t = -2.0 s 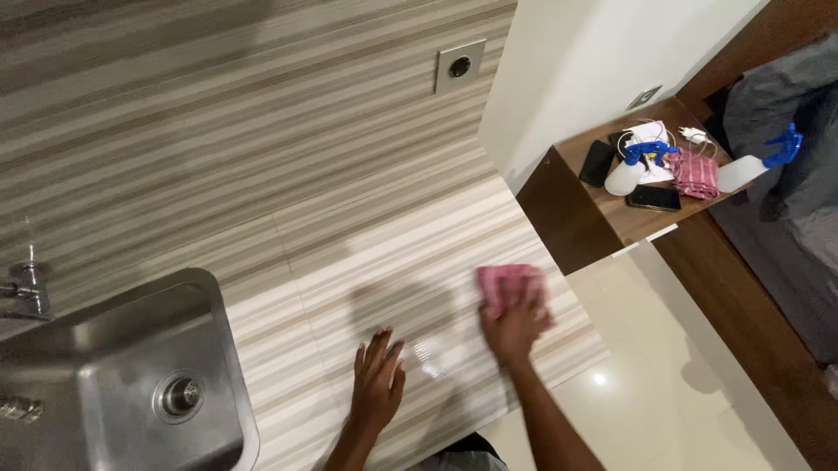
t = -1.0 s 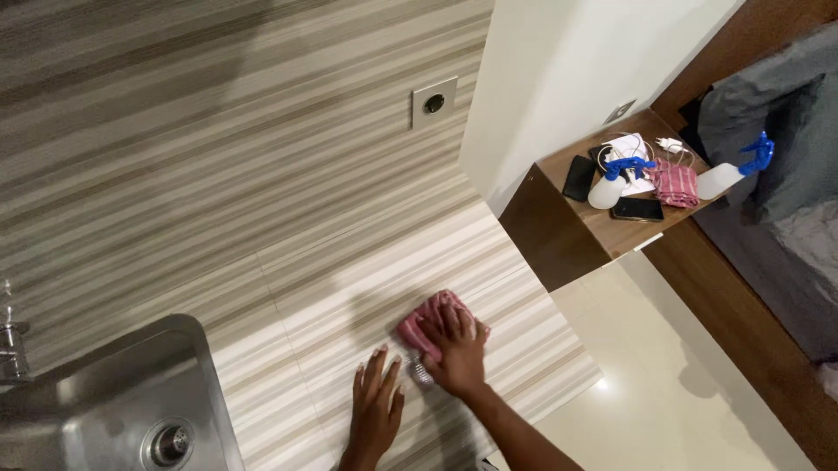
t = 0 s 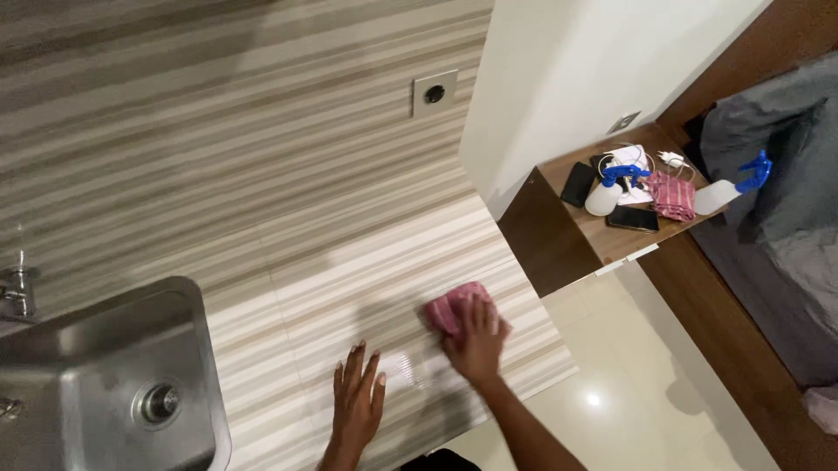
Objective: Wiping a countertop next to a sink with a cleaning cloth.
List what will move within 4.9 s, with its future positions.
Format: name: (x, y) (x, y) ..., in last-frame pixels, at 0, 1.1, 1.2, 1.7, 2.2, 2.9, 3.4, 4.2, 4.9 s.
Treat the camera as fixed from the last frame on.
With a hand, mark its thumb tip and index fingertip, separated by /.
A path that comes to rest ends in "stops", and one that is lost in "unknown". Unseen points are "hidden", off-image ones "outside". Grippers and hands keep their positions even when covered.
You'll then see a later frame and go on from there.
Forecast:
pink striped cleaning cloth: (461, 311) (344, 379) (347, 380) (342, 379) (314, 369) (299, 361) (356, 355) (452, 327) (472, 297)
left hand: (382, 380)/(377, 355) (309, 382)/(315, 357) (304, 388)/(313, 361) (288, 387)/(293, 361) (270, 395)/(272, 368) (256, 397)/(256, 370) (304, 390)/(301, 363) (376, 386)/(364, 361) (359, 376)/(352, 351)
right hand: (447, 342)/(465, 301) (305, 414)/(327, 361) (316, 404)/(333, 357) (317, 409)/(325, 371) (295, 400)/(292, 366) (283, 385)/(283, 358) (338, 378)/(343, 342) (446, 353)/(451, 315) (448, 318)/(467, 286)

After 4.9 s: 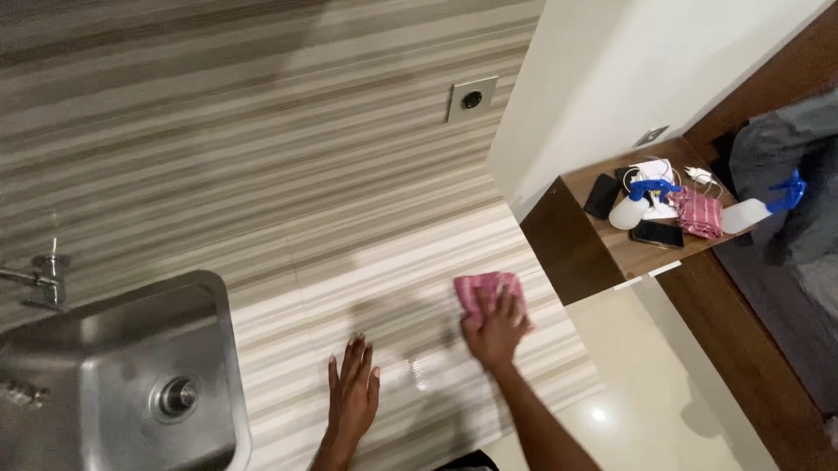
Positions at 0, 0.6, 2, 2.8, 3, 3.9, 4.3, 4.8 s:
pink striped cleaning cloth: (491, 298) (506, 265) (398, 311) (425, 337) (461, 337) (403, 367) (386, 375) (382, 375)
left hand: (377, 372)/(370, 346) (352, 357)/(350, 331) (304, 352)/(289, 325) (331, 378)/(330, 352) (339, 379)/(339, 354) stops
right hand: (466, 318)/(486, 287) (473, 278)/(492, 253) (403, 332)/(409, 299) (411, 367)/(413, 339) (435, 360)/(451, 331) (389, 398)/(394, 368) (372, 401)/(378, 366) (363, 401)/(368, 367)

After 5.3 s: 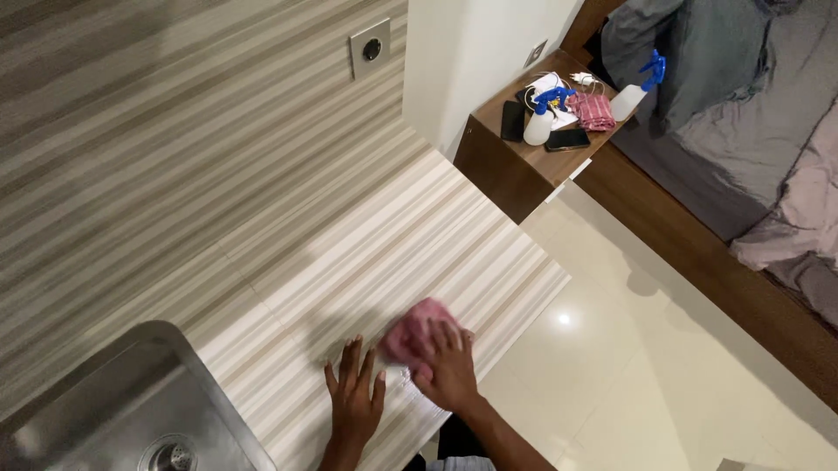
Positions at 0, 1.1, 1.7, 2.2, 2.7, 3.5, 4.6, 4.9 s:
pink striped cleaning cloth: (420, 334) (480, 226) (454, 246) (438, 254) (429, 259) (445, 235) (426, 279) (401, 334)
left hand: (381, 376)/(371, 347) (425, 316)/(412, 290) (413, 319)/(396, 297) (412, 326)/(394, 303) (405, 329)/(389, 306) (387, 343)/(374, 317) (367, 387)/(358, 363) (365, 391)/(360, 361)
right hand: (417, 374)/(415, 338) (463, 250)/(474, 218) (453, 273)/(461, 234) (436, 277)/(446, 237) (434, 283)/(432, 251) (434, 270)/(434, 231) (420, 308)/(416, 278) (405, 366)/(399, 324)

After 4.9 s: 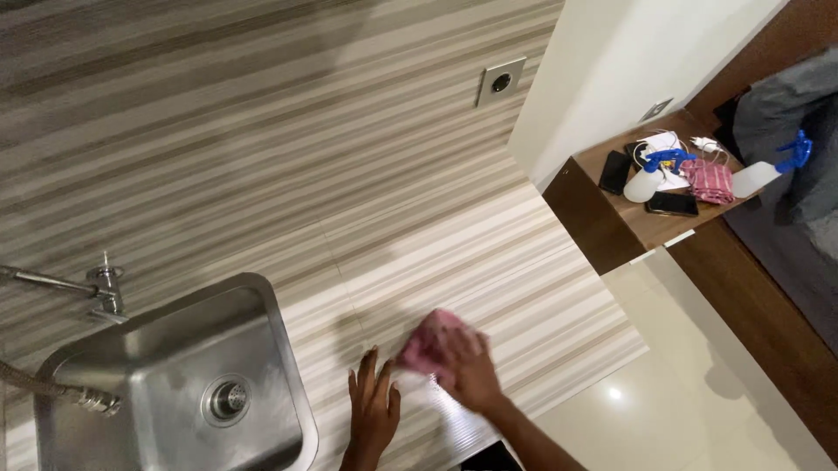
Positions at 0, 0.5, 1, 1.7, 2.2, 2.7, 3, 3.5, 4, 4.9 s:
pink striped cleaning cloth: (436, 341) (441, 335) (385, 370) (442, 333) (374, 402) (430, 398) (518, 349) (504, 351) (379, 411) outside
left hand: (390, 384)/(392, 355) (386, 388)/(383, 362) (349, 405)/(347, 393) (346, 409)/(343, 387) (332, 410)/(325, 389) (383, 404)/(381, 379) (397, 421)/(391, 396) (383, 453)/(376, 422) outside/(317, 459) outside
right hand: (432, 373)/(437, 332) (441, 360)/(436, 332) (393, 398)/(386, 365) (449, 355)/(448, 329) (379, 449)/(367, 418) (431, 430)/(427, 393) (508, 378)/(512, 345) (494, 380)/(497, 345) (364, 445)/(372, 400) outside

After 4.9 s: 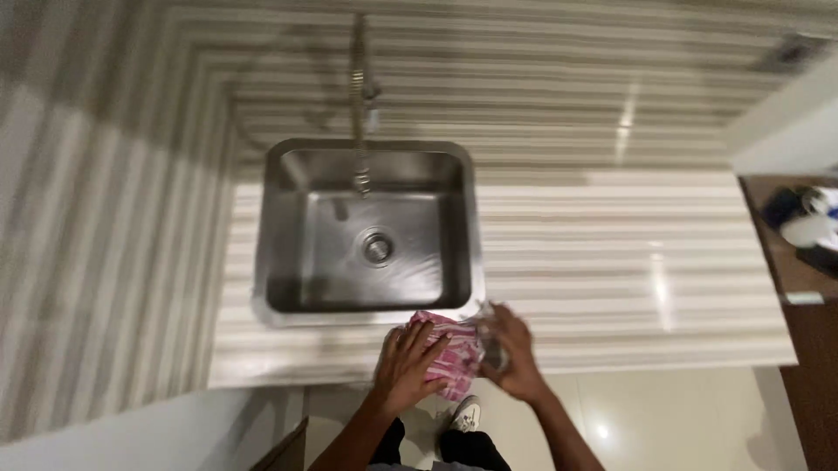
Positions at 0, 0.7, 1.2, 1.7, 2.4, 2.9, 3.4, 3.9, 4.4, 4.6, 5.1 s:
pink striped cleaning cloth: (445, 353) (309, 353) (335, 331) (367, 329) (482, 296) (503, 297) (556, 275) (559, 261) (562, 246) (577, 227) (542, 212)
left hand: (445, 387)/(443, 336) (291, 348)/(264, 325) (358, 352)/(343, 326) (384, 369)/(371, 319) (417, 333)/(414, 301) (442, 323)/(443, 293) (479, 302)/(479, 275) (496, 293)/(494, 262) (488, 273)/(487, 253) (492, 263)/(494, 238) (499, 247)/(496, 217)
right hand: (473, 368)/(476, 322) (382, 377)/(376, 331) (358, 365)/(355, 314) (366, 369)/(369, 317) (468, 326)/(477, 294) (494, 319)/(499, 295) (552, 297)/(567, 279) (560, 273)/(565, 246) (560, 266)/(565, 238) (552, 249)/(562, 221) (509, 223)/(548, 195)

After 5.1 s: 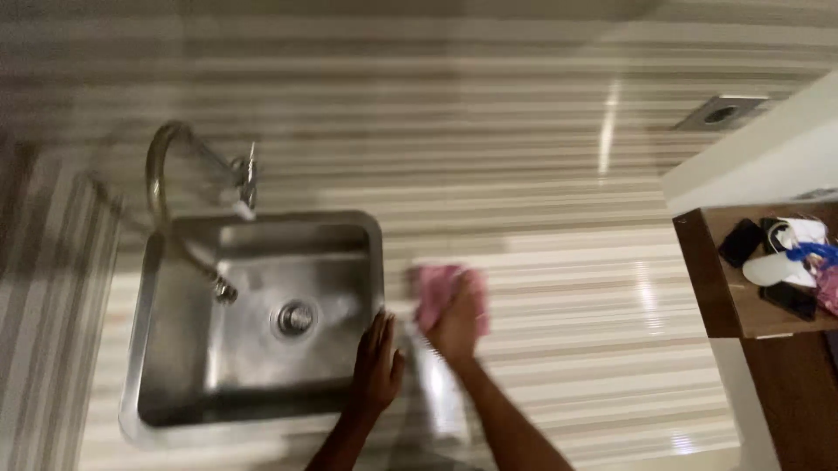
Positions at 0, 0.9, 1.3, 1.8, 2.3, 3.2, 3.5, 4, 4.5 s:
pink striped cleaning cloth: (450, 297) (533, 351) (504, 365) (569, 373) (583, 334) (526, 270) (591, 235) (567, 226) (472, 236)
left hand: (398, 350)/(390, 317) (419, 364)/(416, 335) (438, 388)/(440, 351) (505, 379)/(503, 344) (514, 369)/(511, 337) (498, 317)/(491, 288) (480, 303)/(471, 275) (465, 298)/(458, 274) (457, 294)/(450, 268)
right hand: (414, 313)/(457, 276) (509, 362)/(532, 335) (492, 389)/(498, 364) (556, 404)/(563, 374) (570, 357)/(573, 331) (524, 295)/(535, 267) (569, 250)/(588, 228) (567, 244)/(568, 222) (469, 262)/(471, 233)

